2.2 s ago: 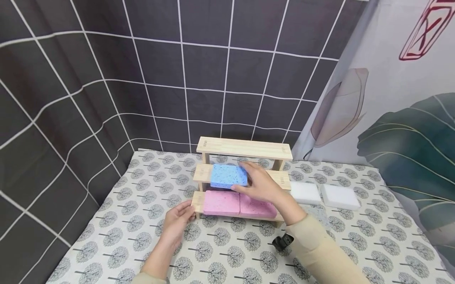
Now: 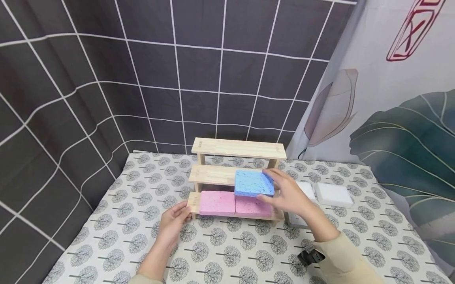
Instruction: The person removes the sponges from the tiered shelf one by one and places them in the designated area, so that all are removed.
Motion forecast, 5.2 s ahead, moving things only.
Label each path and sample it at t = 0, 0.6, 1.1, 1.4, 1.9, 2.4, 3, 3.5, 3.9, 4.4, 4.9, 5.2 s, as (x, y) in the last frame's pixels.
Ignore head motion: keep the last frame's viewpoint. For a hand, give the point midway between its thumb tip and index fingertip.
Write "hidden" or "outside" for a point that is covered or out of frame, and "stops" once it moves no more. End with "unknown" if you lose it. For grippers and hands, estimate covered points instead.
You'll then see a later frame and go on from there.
blue sponge: (255, 183) (264, 185) (273, 186) (278, 187) (286, 189) (294, 192) (304, 196) (311, 200) (317, 205) (325, 211) (331, 213) (336, 214)
right hand: (264, 183) (274, 185) (283, 186) (288, 188) (295, 190) (303, 195) (315, 198) (321, 202) (327, 207) (334, 213) (340, 216) (346, 216)

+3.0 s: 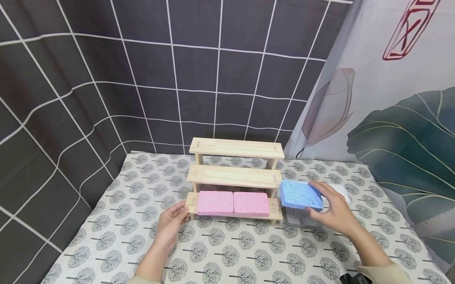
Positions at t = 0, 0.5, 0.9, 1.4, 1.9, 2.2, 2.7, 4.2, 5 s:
blue sponge: (301, 195) (309, 200) (315, 204) (323, 210) (328, 212) (334, 213) (341, 215) (343, 218) (344, 218)
right hand: (313, 197) (319, 201) (325, 206) (332, 212) (338, 215) (344, 215) (352, 216) (348, 204) (317, 198)

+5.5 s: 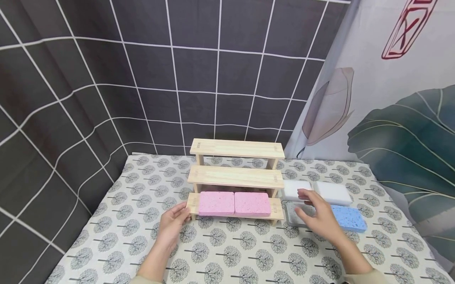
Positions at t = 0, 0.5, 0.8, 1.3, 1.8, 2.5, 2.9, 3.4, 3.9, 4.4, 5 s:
pink sponge: (252, 204) (252, 204) (252, 204) (252, 204) (252, 204) (256, 204) (261, 206) (272, 209) (283, 212) (292, 217) (304, 227)
right hand: (300, 201) (287, 201) (280, 201) (272, 203) (265, 205) (265, 205) (272, 208) (282, 212) (293, 216) (302, 222) (314, 230)

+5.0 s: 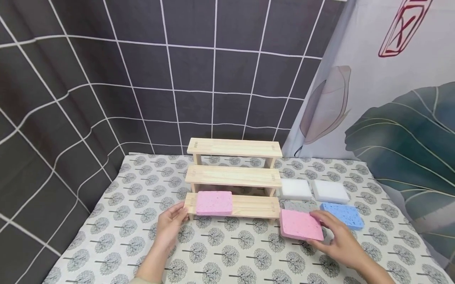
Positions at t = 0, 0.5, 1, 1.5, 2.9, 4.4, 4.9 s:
pink sponge: (301, 226) (309, 234) (310, 241) stops
right hand: (312, 229) (319, 237) (320, 245) (317, 235) (273, 202) (235, 202) (226, 202)

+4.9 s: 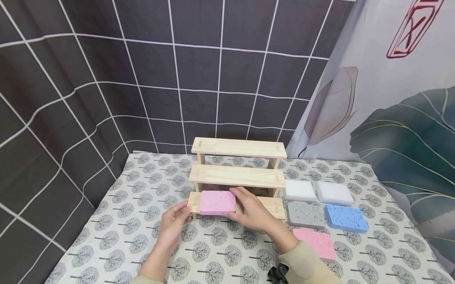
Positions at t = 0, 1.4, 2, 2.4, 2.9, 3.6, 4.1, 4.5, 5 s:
pink sponge: (218, 203) (242, 205) (264, 206) (274, 208) (287, 213) (301, 219) (311, 223) (322, 228) (335, 232)
right hand: (230, 202) (255, 206) (277, 207) (288, 211) (300, 215) (314, 222) (324, 227) (336, 231) (348, 235)

